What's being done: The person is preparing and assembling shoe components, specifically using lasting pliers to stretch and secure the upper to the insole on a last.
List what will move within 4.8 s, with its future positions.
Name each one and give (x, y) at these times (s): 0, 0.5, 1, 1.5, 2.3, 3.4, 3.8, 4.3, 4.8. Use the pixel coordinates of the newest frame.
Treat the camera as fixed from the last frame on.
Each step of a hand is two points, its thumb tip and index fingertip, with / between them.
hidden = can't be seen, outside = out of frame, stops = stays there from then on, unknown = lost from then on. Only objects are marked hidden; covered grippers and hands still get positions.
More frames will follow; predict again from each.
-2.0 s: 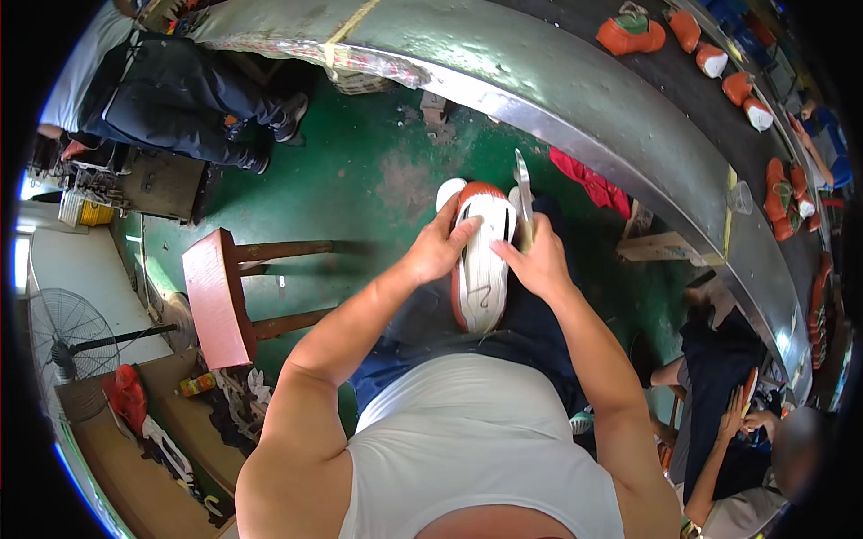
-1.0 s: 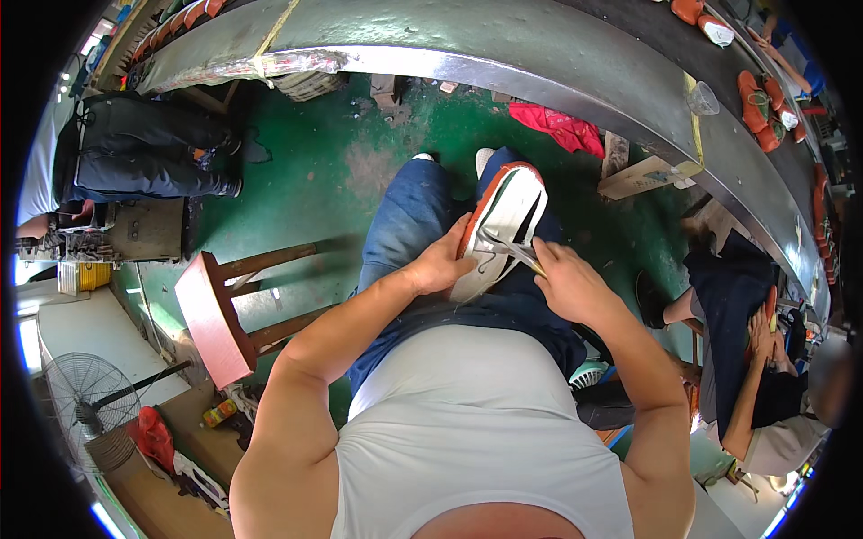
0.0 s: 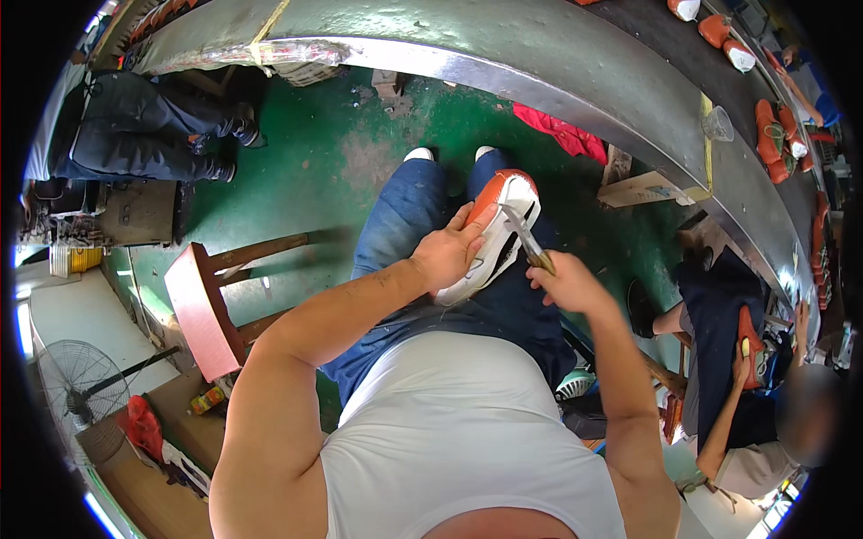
metal lasting pliers: (529, 241) (519, 223) (555, 257) (532, 264) (508, 252) (503, 272) (514, 287) (514, 308) (501, 284)
orange shoe on last, marked 2: (491, 236) (486, 237) (487, 210) (479, 240) (476, 244) (482, 245) (483, 246) (493, 245) (481, 242)
left hand: (479, 240)/(490, 202) (459, 256)/(451, 232) (447, 239)/(443, 172) (468, 179)/(490, 195) (487, 207)/(485, 204) (502, 218)/(490, 208) (497, 243)/(484, 205) (488, 261)/(468, 204) (470, 289)/(451, 225)
right hand: (533, 268)/(538, 259) (523, 244)/(536, 246) (540, 284)/(537, 270) (541, 296)/(542, 268) (504, 275)/(501, 274) (521, 290)/(524, 265) (523, 313)/(526, 305) (529, 327)/(531, 327) (509, 301)/(519, 300)

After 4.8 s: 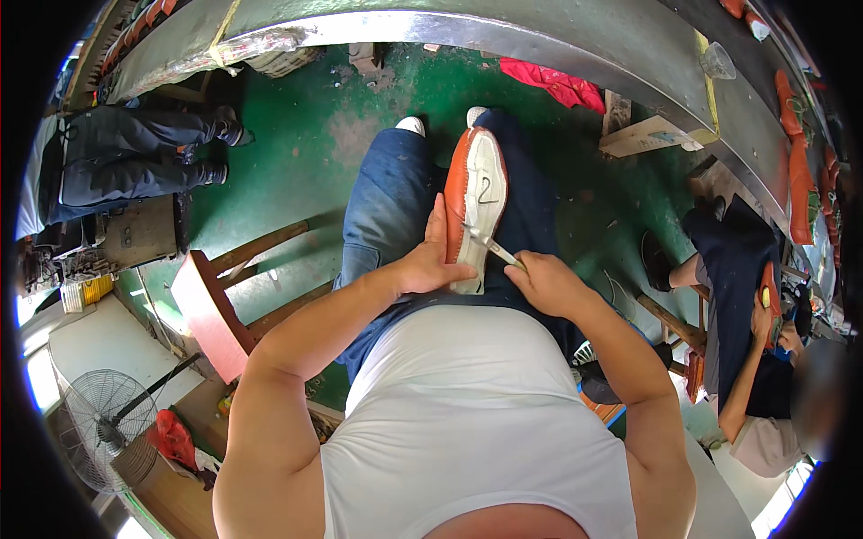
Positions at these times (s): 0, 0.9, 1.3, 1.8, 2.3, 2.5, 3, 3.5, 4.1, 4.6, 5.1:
metal lasting pliers: (499, 252) (508, 268) (511, 262) stops
orange shoe on last, marked 2: (475, 209) (455, 38) (453, 46) (457, 45) outside outside outside stops
left hand: (467, 260)/(439, 196) (405, 28)/(463, 24) (409, 42)/(471, 39) (402, 24)/(467, 20) (476, 4)/(455, 14) outside outside outside outside outside (357, 3)/outside
right hand: (509, 270)/(520, 267) (525, 275)/(534, 253) (496, 107)/(489, 73) (563, 19)/outside (576, 20)/outside outside outside outside outside outside outside/(686, 5)

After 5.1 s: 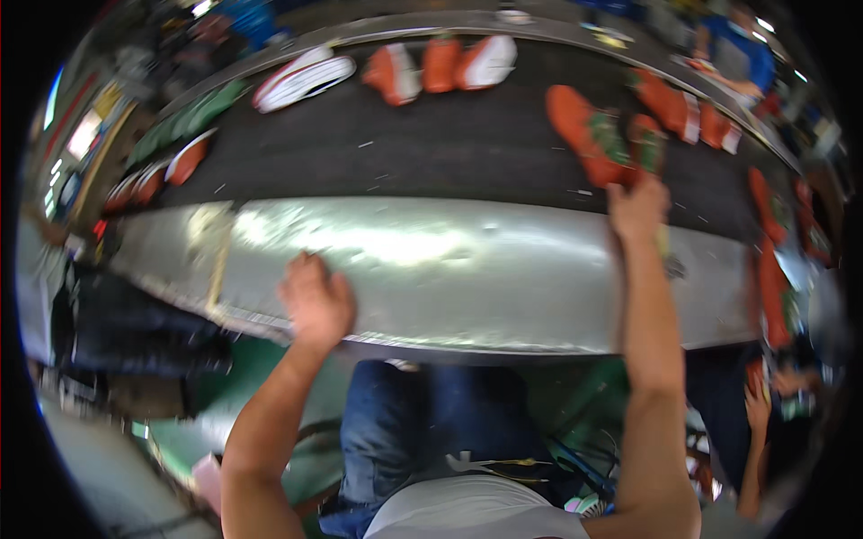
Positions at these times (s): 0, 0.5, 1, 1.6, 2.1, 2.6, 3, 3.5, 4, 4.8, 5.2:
metal lasting pliers: (488, 466) (488, 466) (488, 466) (488, 466) (508, 476) (441, 201) (425, 178) (408, 194) (409, 181) (563, 381) (514, 463)
orange shoe on last, marked 5: (294, 69) (294, 69) (294, 69) (294, 69) (294, 69) (294, 69) (294, 69) (320, 66) (288, 88) (455, 466) (446, 474)
left hand: (338, 279)/(316, 255) (355, 272)/(329, 252) (360, 269)/(332, 247) (360, 255)/(335, 236) (364, 260)/(337, 238) (326, 193)/(316, 189) (292, 97)/(290, 110) (294, 82)/(286, 96) (281, 88)/(289, 96) (455, 478)/(433, 436) (457, 436)/(435, 379)
right hand: (616, 186)/(644, 176) (635, 171)/(663, 155) (634, 170)/(652, 150) (592, 270)/(603, 248) (542, 488)/(527, 463) (467, 229)/(453, 186) (444, 204)/(438, 163) (430, 212)/(426, 172) (429, 205)/(424, 166) (553, 426)/(552, 395) (511, 494)/(510, 483)

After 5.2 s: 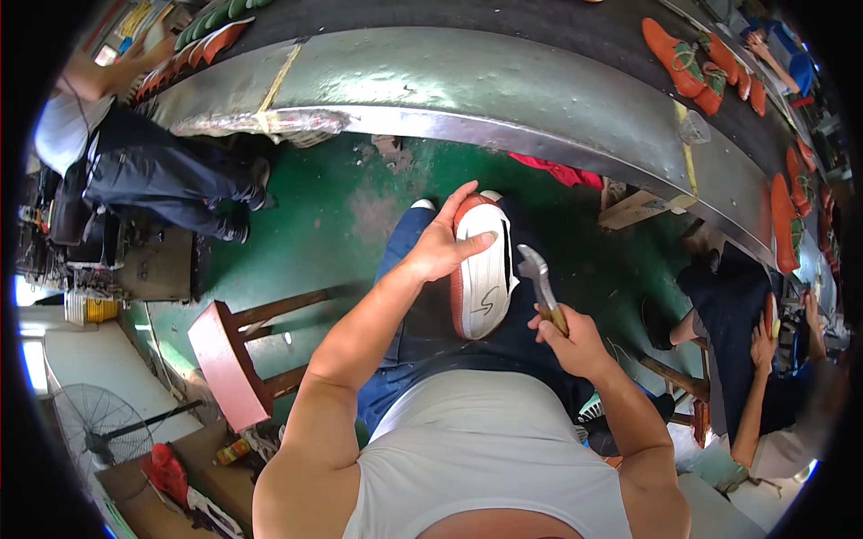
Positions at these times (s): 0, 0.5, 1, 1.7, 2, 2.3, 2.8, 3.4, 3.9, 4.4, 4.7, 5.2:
metal lasting pliers: (543, 290) (492, 220) (466, 196) (512, 267) (507, 259) (506, 257) (508, 262) (524, 246) (536, 290) (500, 302) (507, 259) (505, 237)
orange shoe on last, marked 5: (481, 267) (453, 268) (476, 268) (463, 261) (459, 263) (456, 262) (464, 261) (474, 269) (480, 269) (482, 265) (475, 258) (480, 257)
left hand: (492, 238)/(473, 181) (446, 262)/(469, 198) (500, 245)/(493, 207) (475, 235)/(469, 196) (471, 236)/(466, 197) (464, 225)/(465, 198) (473, 223)/(475, 201) (461, 262)/(460, 234) (475, 312)/(456, 261) (455, 264)/(456, 257) (468, 270)/(460, 243) (485, 281)/(487, 246)
right hand: (541, 324)/(538, 315) (487, 257)/(496, 211) (502, 213)/(489, 188) (514, 296)/(510, 293) (503, 293)/(497, 290) (503, 286)/(504, 284) (525, 291)/(531, 279) (496, 278)/(518, 273) (545, 318)/(543, 295) (515, 324)/(520, 305) (526, 281)/(529, 258) (516, 255)/(525, 254)

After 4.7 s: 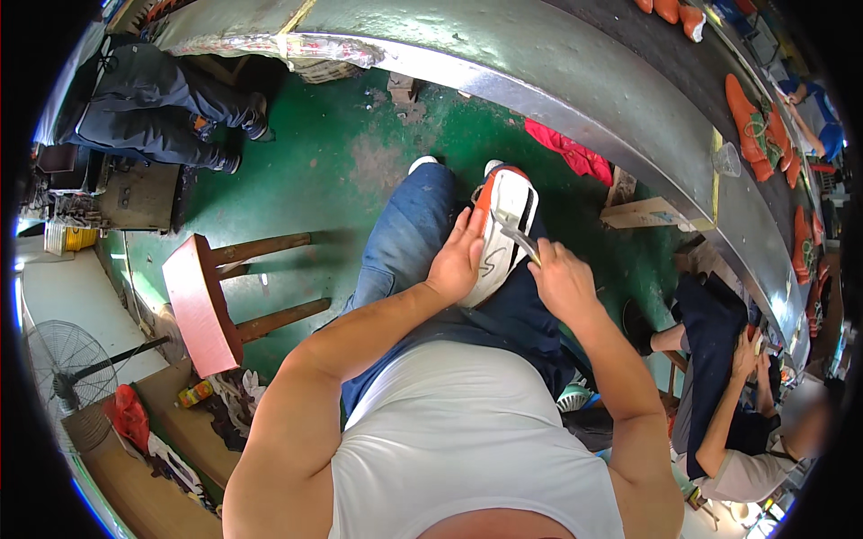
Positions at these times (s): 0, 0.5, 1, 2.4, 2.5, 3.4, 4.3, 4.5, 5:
metal lasting pliers: (519, 239) (521, 217) (569, 258) (504, 259) (506, 259) (514, 215) (501, 307) (507, 305) (537, 287)
orange shoe on last, marked 5: (498, 234) (500, 234) (496, 212) (486, 252) (487, 253) (492, 256) (491, 259) (494, 259) (488, 253)
left hand: (480, 243)/(476, 212) (494, 258)/(502, 222) (476, 233)/(474, 157) (481, 241)/(474, 212) (483, 242)/(472, 211) (496, 246)/(495, 201) (498, 253)/(490, 221) (478, 286)/(469, 247) (473, 275)/(467, 229)
right hand: (536, 267)/(544, 244) (532, 238)/(540, 238) (553, 280)/(552, 275) (529, 278)/(536, 259) (525, 282)/(529, 274) (530, 232)/(531, 256) (523, 327)/(525, 318) (533, 320)/(535, 336) (549, 301)/(538, 313)

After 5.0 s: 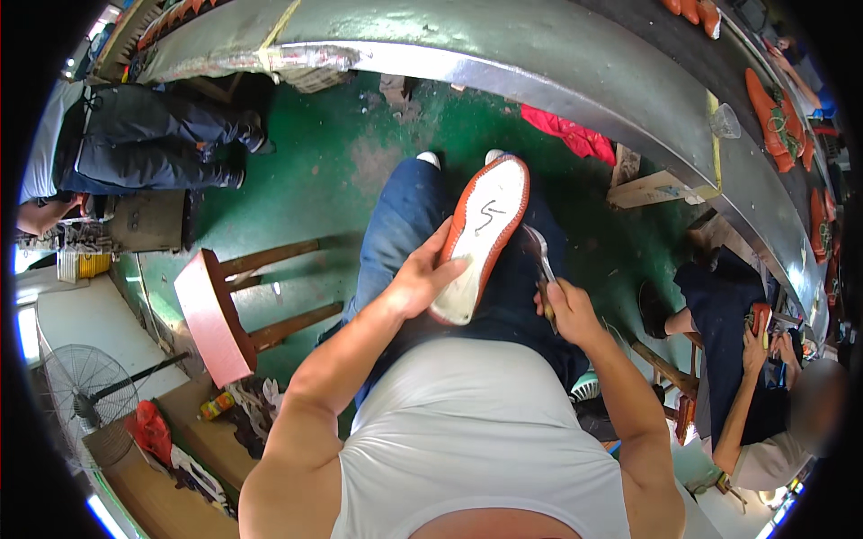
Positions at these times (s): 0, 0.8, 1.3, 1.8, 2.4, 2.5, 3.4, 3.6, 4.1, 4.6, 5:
metal lasting pliers: (545, 272) (507, 298) stops
orange shoe on last, marked 5: (480, 239) (495, 91) (503, 83) (545, 70) (556, 67) (555, 45) outside stops
orange shoe on last, white insole: hidden hidden outside outside outside outside outside outside outside (446, 185) (473, 246)
left hand: (466, 262)/(458, 217) (444, 78)/(511, 80) (448, 84)/(514, 81) (555, 78)/(563, 89) (505, 30)/outside (491, 34)/outside outside outside outside (421, 242)/(405, 170) (530, 217)/(520, 185)
right hand: (550, 283)/(541, 297) (523, 170)/(537, 117) (513, 162)/(568, 92) (533, 147)/(608, 68) (540, 101)/(571, 61) (589, 78)/(581, 63) (557, 1)/(575, 5) (558, 4)/(575, 9) outside/(569, 4) (551, 36)/(564, 22) (517, 328)/(528, 301)

